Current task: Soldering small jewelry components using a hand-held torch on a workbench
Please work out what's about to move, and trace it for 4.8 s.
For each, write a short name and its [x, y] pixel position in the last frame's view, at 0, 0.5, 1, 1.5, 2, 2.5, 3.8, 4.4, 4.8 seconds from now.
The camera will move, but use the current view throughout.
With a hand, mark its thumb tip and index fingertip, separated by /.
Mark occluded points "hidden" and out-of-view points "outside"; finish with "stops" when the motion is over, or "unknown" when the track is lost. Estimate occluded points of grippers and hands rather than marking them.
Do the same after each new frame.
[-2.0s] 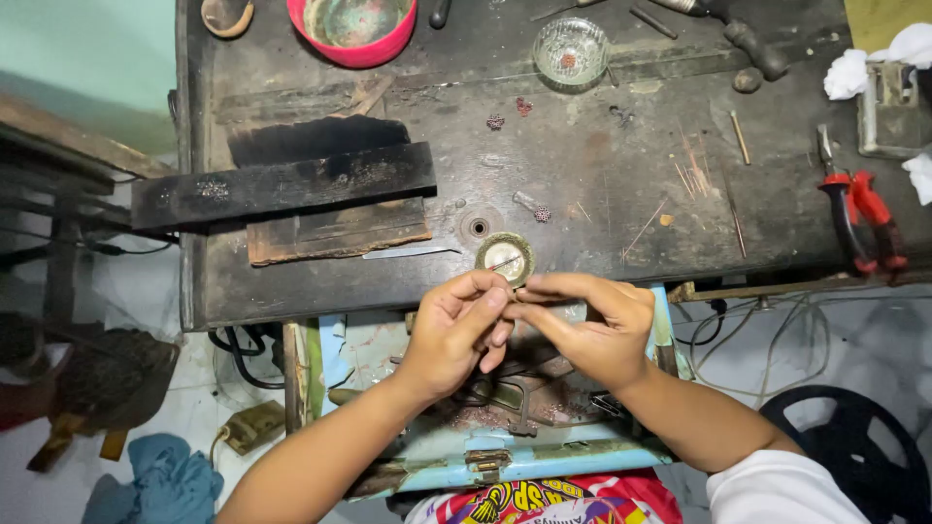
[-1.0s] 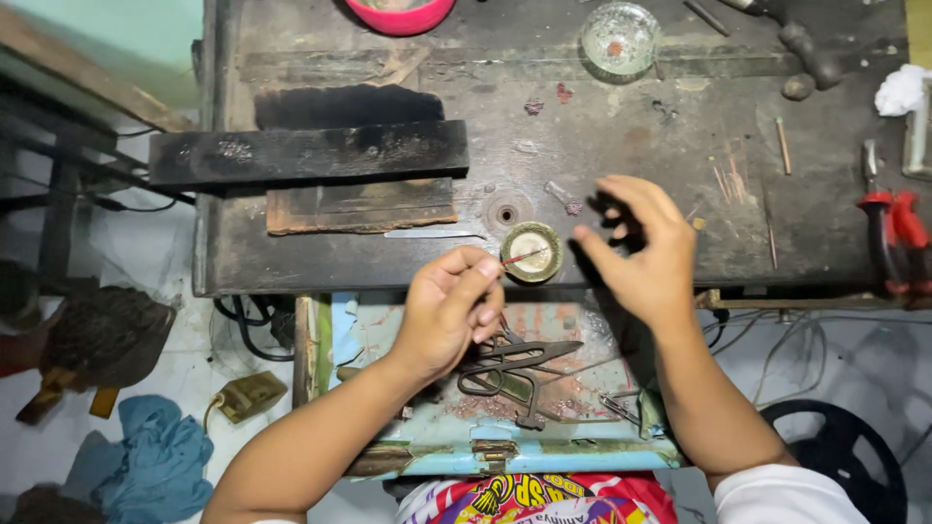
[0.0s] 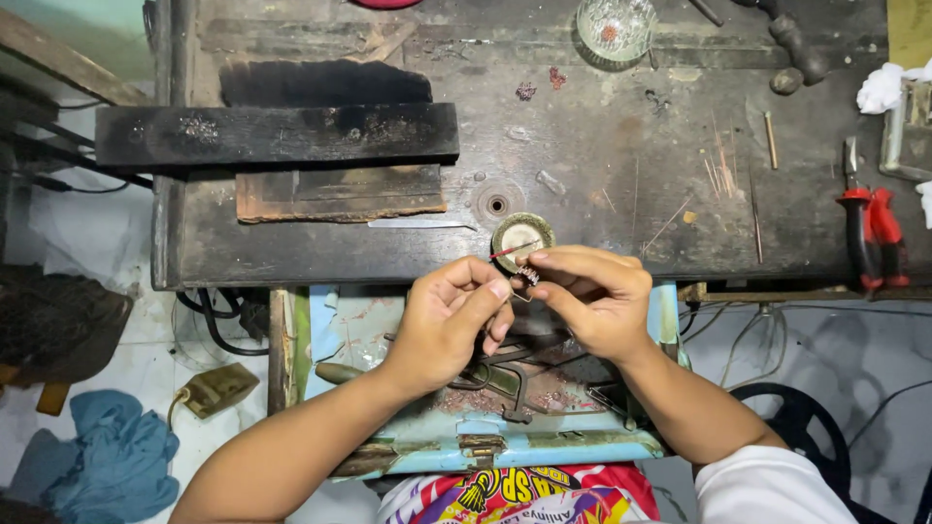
small copper filigree jewelry piece: [527, 275] [526, 282] [523, 290] [525, 310] [527, 308] [530, 316] [541, 314] stops
left hand: [505, 284]/[509, 294] [504, 284]/[511, 295] [505, 285]/[510, 297] [509, 302]/[511, 314] [514, 310]/[517, 317] [516, 311]/[523, 309] [531, 320]/[528, 307] stops
right hand: [524, 284]/[532, 261] [527, 289]/[530, 277] [526, 297]/[530, 284] [530, 306]/[537, 311] [544, 316]/[547, 326] [556, 318]/[547, 329] [542, 311]/[548, 306] [540, 310]/[546, 314] [542, 310]/[548, 314]

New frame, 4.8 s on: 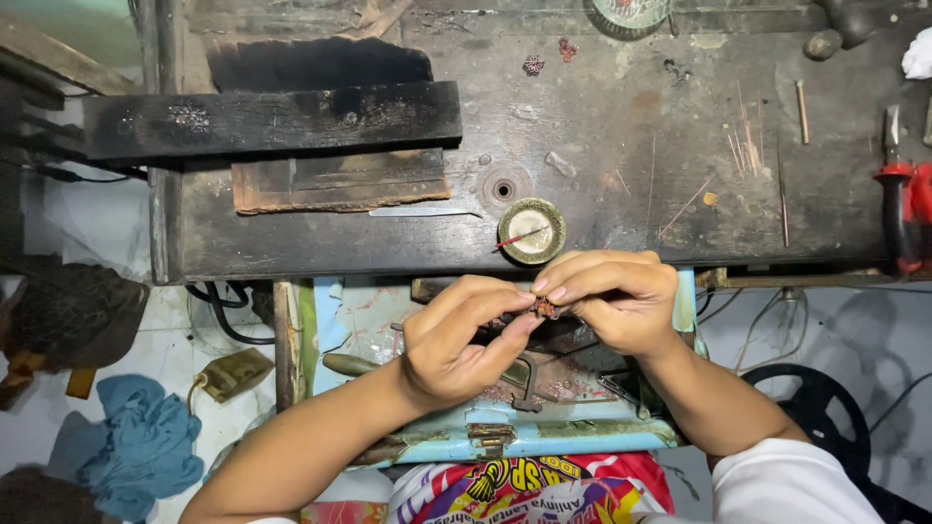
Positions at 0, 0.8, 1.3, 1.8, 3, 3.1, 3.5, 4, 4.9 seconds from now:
small copper filigree jewelry piece: [546, 307] [546, 308] [546, 309] [550, 296] [525, 292] stops
left hand: [531, 313]/[529, 302] [532, 315]/[528, 305] [532, 315]/[527, 305] [534, 308]/[536, 298] [515, 294]/[509, 287] stops
right hand: [549, 301]/[555, 305] [553, 302]/[557, 303] [549, 301]/[555, 305] [555, 297]/[556, 292] [525, 303]/[543, 286] [525, 300]/[541, 285] [526, 297]/[539, 287] [527, 295]/[539, 285] [525, 301]/[542, 278]

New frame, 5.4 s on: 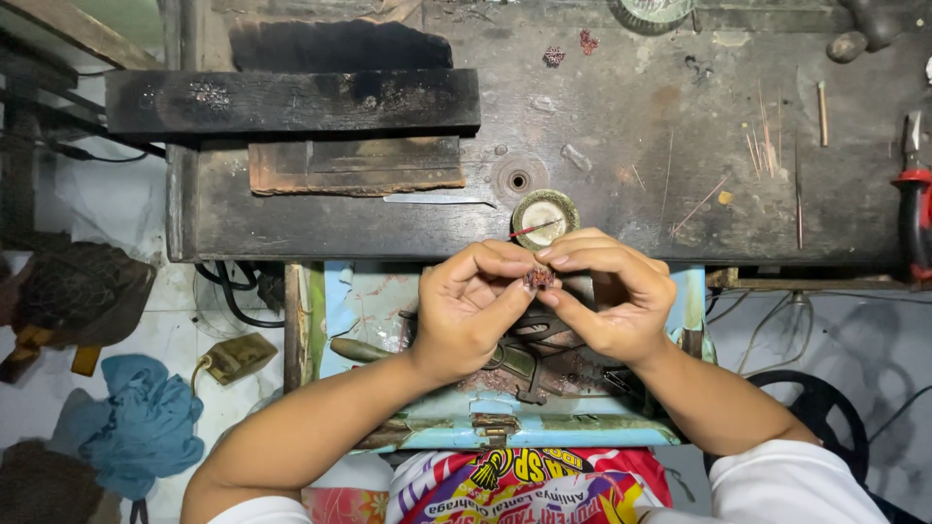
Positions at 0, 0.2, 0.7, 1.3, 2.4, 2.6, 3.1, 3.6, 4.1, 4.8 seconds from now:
left hand: [530, 284]/[524, 273] [530, 284]/[523, 271] [534, 286]/[529, 275] [535, 283]/[535, 280] [539, 292]/[516, 257] [542, 297]/[518, 266] [539, 286]/[537, 262] [540, 294]/[545, 280] [539, 291]/[541, 292] [545, 281]/[543, 282]
right hand: [537, 288]/[554, 268] [538, 288]/[554, 268] [546, 302]/[554, 279] [562, 291]/[563, 276] [558, 275]/[564, 267] [558, 277]/[563, 268] [558, 280]/[563, 272] [556, 286]/[561, 275] [563, 296]/[573, 291] [560, 300]/[574, 293]

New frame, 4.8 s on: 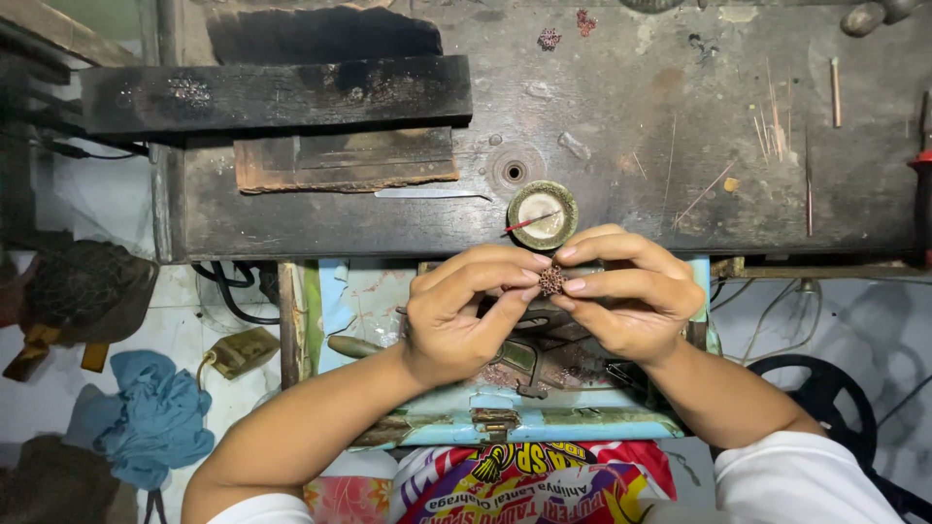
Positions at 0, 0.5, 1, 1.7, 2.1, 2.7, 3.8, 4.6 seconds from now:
left hand: [538, 279]/[536, 281] [539, 281]/[542, 271] [527, 277]/[534, 262] [540, 290]/[535, 280] [539, 296]/[533, 285] [539, 297]/[533, 285] [545, 289]/[538, 271] [541, 288]/[538, 280]
right hand: [555, 297]/[570, 290] [550, 296]/[580, 270] [540, 291]/[567, 268] [541, 304]/[564, 285] [542, 308]/[561, 294] [541, 306]/[560, 296] [553, 292]/[567, 271] [545, 292]/[558, 274]

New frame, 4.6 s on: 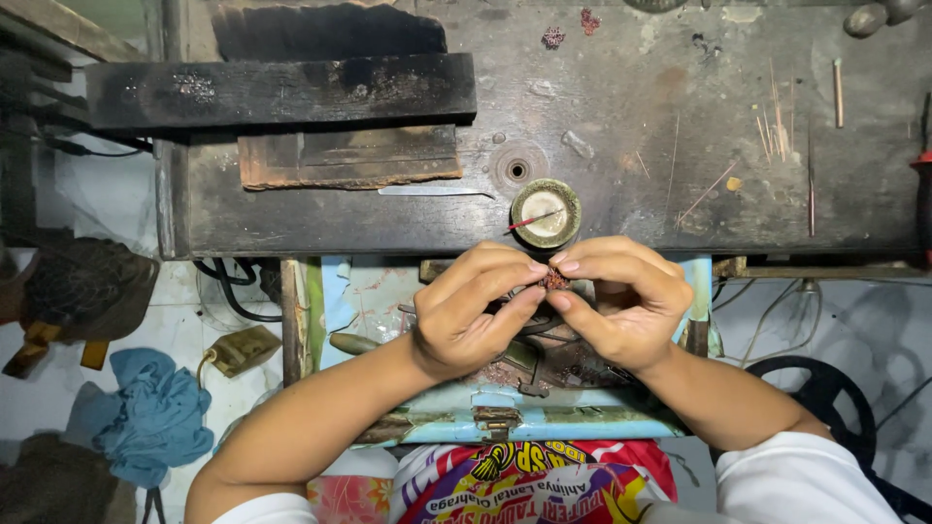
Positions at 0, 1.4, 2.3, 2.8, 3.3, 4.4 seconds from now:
small copper filigree jewelry piece: [555, 279] [564, 259] [632, 172] [617, 170] [611, 171] [599, 175]
left hand: [545, 285]/[542, 277] [504, 236]/[500, 217] [505, 224]/[509, 224] [500, 222]/[505, 225] [501, 230]/[502, 234] [500, 230]/[502, 236]
right hand: [549, 289]/[562, 272] [569, 274]/[600, 238] [629, 185]/[652, 167] [611, 186]/[636, 162] [607, 186]/[624, 160] [595, 188]/[611, 158]

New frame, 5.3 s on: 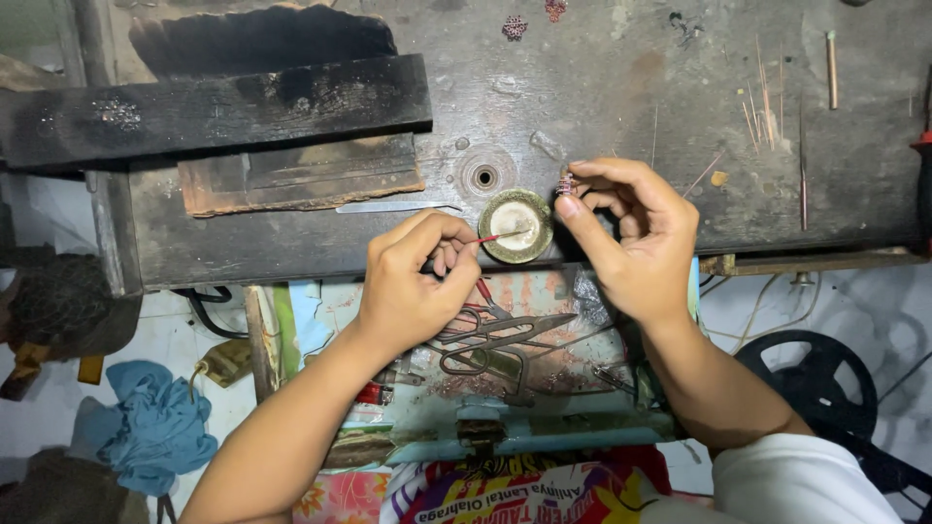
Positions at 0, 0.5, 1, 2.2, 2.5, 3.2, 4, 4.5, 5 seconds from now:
small copper filigree jewelry piece: [566, 186] [564, 187] [562, 190] [536, 247] [534, 245] [535, 245] [535, 243] [533, 233] [534, 232]
thin red-handled brush: [497, 237] [498, 244] [495, 246] [482, 253] [481, 250] [481, 250] [482, 247] [485, 254] [487, 253]
left hand: [470, 246]/[469, 250] [470, 253]/[470, 259] [467, 251]/[466, 254] [452, 260]/[446, 267] [452, 257]/[446, 265] [453, 255]/[447, 263] [451, 255]/[448, 260] [456, 259]/[453, 264] [459, 259]/[455, 265]
right hand: [564, 200]/[577, 171] [561, 200]/[574, 171] [561, 203]/[571, 176] [533, 251]/[539, 236] [534, 249]/[540, 237] [534, 250]/[541, 238] [531, 246]/[539, 234] [530, 237]/[540, 224] [531, 237]/[545, 223]

